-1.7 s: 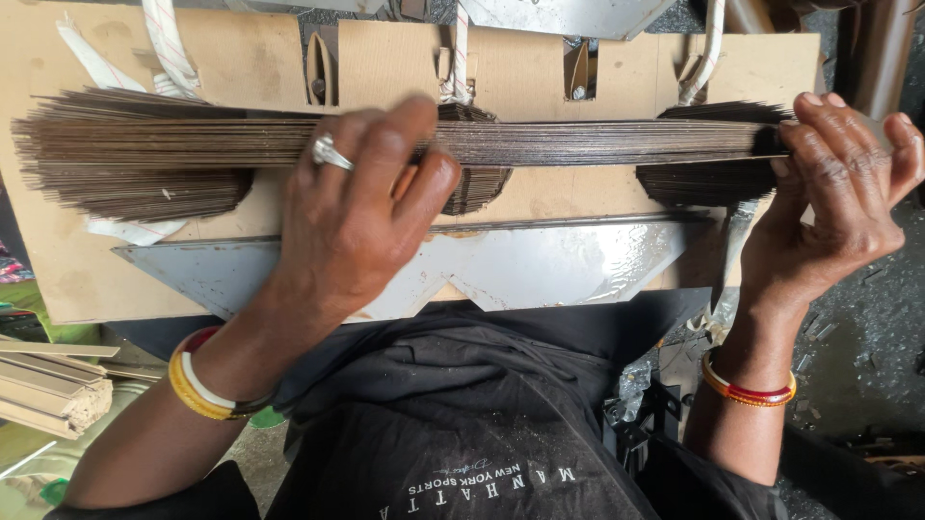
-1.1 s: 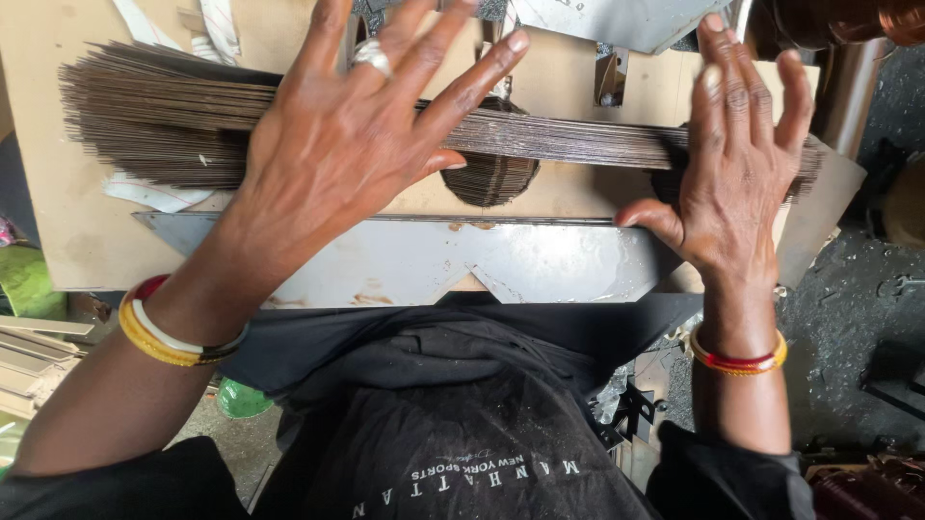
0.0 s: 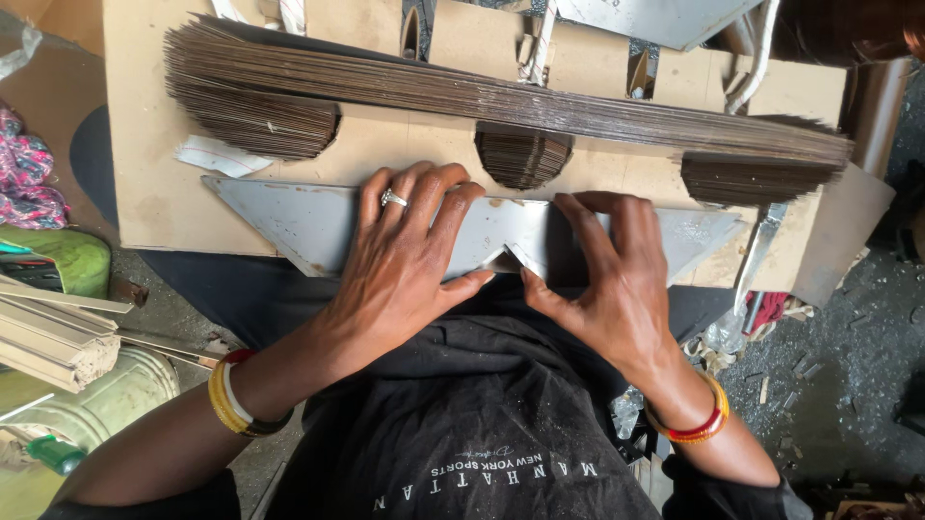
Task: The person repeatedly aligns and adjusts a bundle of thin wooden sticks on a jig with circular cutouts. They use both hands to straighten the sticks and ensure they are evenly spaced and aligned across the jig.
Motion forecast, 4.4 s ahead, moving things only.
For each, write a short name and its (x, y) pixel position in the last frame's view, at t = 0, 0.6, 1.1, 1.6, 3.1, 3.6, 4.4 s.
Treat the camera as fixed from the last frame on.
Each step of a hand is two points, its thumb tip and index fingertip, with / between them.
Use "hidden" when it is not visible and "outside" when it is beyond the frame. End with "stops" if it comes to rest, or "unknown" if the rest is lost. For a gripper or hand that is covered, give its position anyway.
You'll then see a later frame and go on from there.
notched grey metal sheet: (491, 231) (455, 210) (476, 121) (518, 124) hidden hidden hidden
left hand: (482, 278)/(470, 196) (269, 193)/(272, 174) (131, 74)/(105, 64) (215, 126)/(201, 95) (496, 276)/(494, 179) (482, 268)/(467, 188) (444, 245)/(457, 226)
right hand: (527, 275)/(568, 199) (613, 250)/(622, 235) (575, 176)/(602, 155) (606, 149)/(641, 143) (537, 256)/(571, 188) (522, 266)/(559, 198) (742, 247)/(729, 229)

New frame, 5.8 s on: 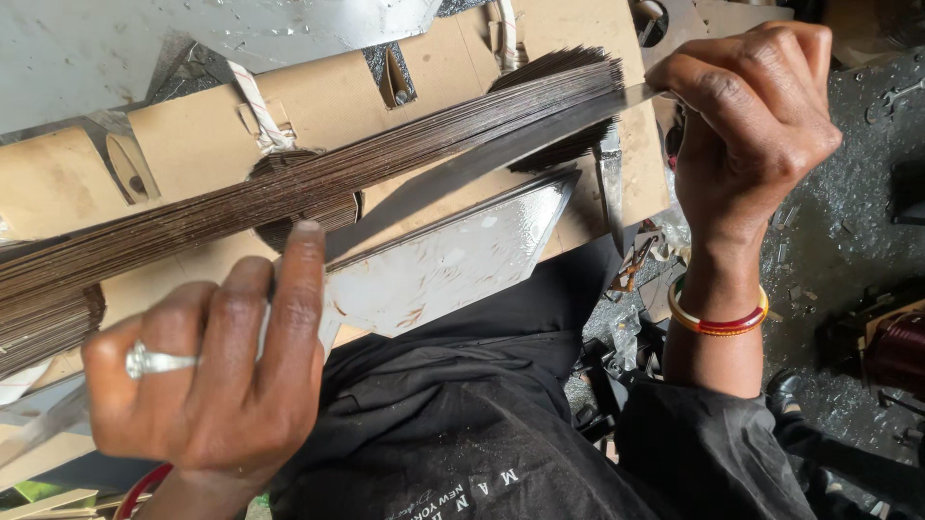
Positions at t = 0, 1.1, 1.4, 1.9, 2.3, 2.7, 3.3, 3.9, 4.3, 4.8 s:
notched grey metal sheet: (335, 246) (373, 200) (377, 196) (388, 212) (377, 184) (314, 208) (321, 211) (306, 202) hidden hidden
left hand: (295, 253)/(313, 212) (305, 244)/(304, 201) (320, 226)/(323, 185) (318, 224)/(355, 179) (312, 211)/(333, 169) (250, 201)/(249, 228) (254, 216)/(246, 233) (256, 213)/(245, 198) (305, 221)/(222, 88) (297, 260)/(282, 197)
right hand: (682, 82)/(664, 87) (602, 109)/(620, 91) (605, 111)/(622, 100) (605, 114)/(615, 127) (720, 66)/(731, 49) (682, 58)/(672, 74) (687, 69)/(669, 80) (675, 64)/(663, 75) (498, 193)/(472, 4) (430, 211)/(421, 93)

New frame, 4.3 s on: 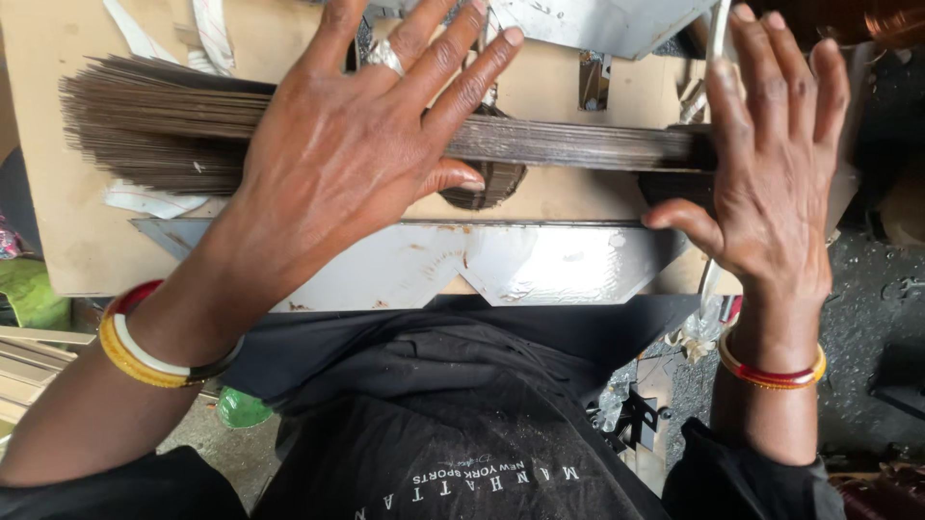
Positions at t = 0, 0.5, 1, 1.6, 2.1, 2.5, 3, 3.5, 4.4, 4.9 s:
notched grey metal sheet: (455, 254) (455, 254) (451, 246) (458, 238) (418, 170) (422, 151) (466, 166) (468, 163) hidden hidden
left hand: (468, 179)/(488, 42) (447, 209)/(505, 152) (437, 298)/(414, 209) (394, 280)/(404, 250) (60, 121)/(22, 116) outside (178, 167)/(148, 118) (425, 124)/(442, 95) (444, 311)/(431, 208) (425, 302)/(408, 213)
right hand: (651, 224)/(722, 66) (569, 216)/(644, 117) (486, 294)/(507, 214) (548, 275)/(571, 257) (536, 216)/(544, 196) (533, 185)/(543, 166) (556, 165)/(588, 169) (552, 175)/(597, 130) (489, 293)/(518, 220) (478, 296)/(504, 217)

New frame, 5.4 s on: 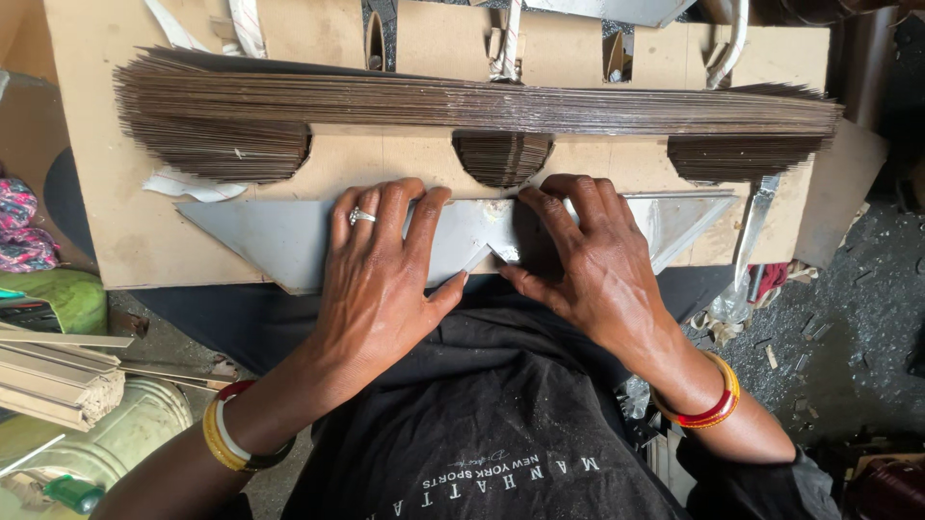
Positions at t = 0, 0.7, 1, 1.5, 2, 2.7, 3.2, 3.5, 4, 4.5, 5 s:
notched grey metal sheet: (477, 228) (478, 229) (479, 229) (483, 231) (470, 242) (518, 213) (569, 159) (571, 162) (573, 166) (578, 163) (571, 150)
left hand: (459, 275)/(440, 189) (465, 267)/(435, 195) (464, 269)/(436, 199) (469, 270)/(455, 171) (453, 272)/(441, 207) (474, 217)/(490, 195) (512, 146)/(568, 118) (531, 140)/(581, 108) (510, 151)/(575, 126) (522, 152)/(582, 118) (529, 170)/(558, 117)
right hand: (508, 274)/(528, 190) (507, 271)/(526, 192) (505, 272)/(525, 190) (506, 273)/(529, 185) (499, 279)/(522, 220) (825, 189)/(807, 187) (875, 154)/(851, 144) (884, 150)/(858, 135) (885, 149)/(869, 130) (888, 152)/(892, 133) (865, 165)/(883, 142)

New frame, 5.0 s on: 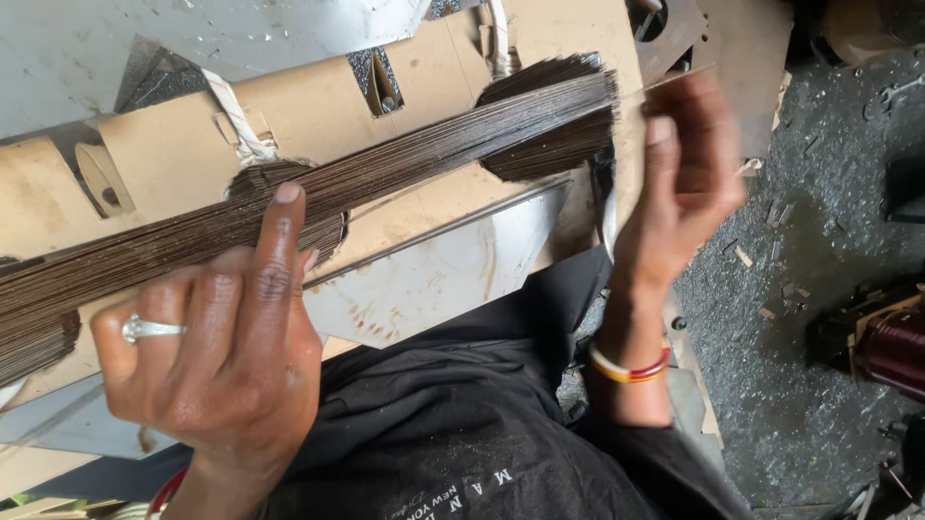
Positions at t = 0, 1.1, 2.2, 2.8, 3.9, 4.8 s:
notched grey metal sheet: (340, 214) (354, 209) (365, 213) (370, 210) (375, 201) (313, 224)
left hand: (293, 259)/(283, 201) (316, 238)/(302, 182) (278, 235)/(318, 180) (328, 234)/(318, 178) (288, 223)/(325, 167) (217, 227)/(220, 255)
right hand: (674, 107)/(689, 70) (599, 125)/(611, 133) (606, 126)/(623, 129) (602, 125)/(617, 132) (725, 69)/(732, 56) (682, 85)/(685, 83)

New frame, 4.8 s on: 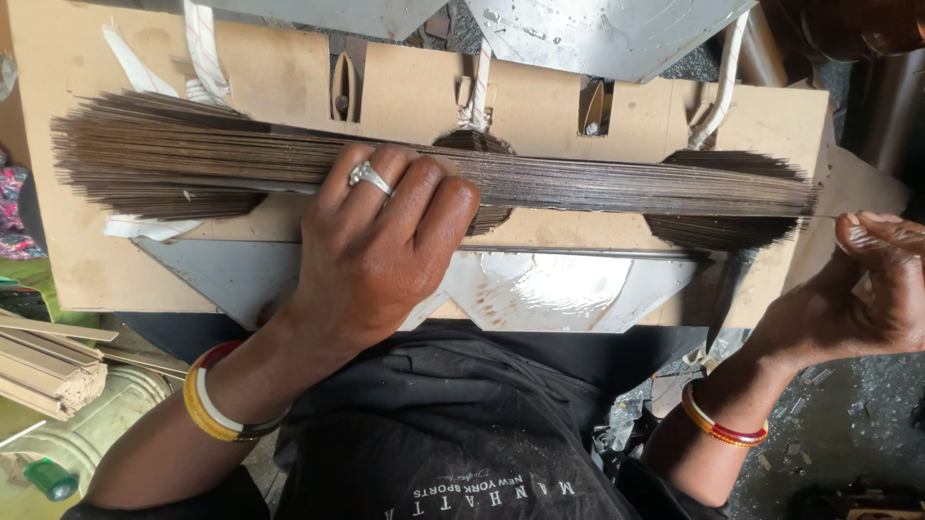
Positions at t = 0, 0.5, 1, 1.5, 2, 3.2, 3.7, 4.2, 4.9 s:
left hand: (448, 178)/(442, 201) (455, 191)/(445, 207) (449, 183)/(446, 195) (445, 181)/(466, 75) (457, 205)/(472, 74) (420, 207)/(471, 166) (433, 312)/(418, 232) (436, 313)/(421, 233) (295, 272)/(298, 253)
right hand: (834, 226)/(842, 226) (839, 220)/(845, 224) (845, 215)/(841, 219) (671, 255)/(702, 125) (637, 230)/(560, 198) (578, 225)/(524, 193) (469, 312)/(493, 235) (474, 310)/(494, 236) (539, 291)/(548, 276)

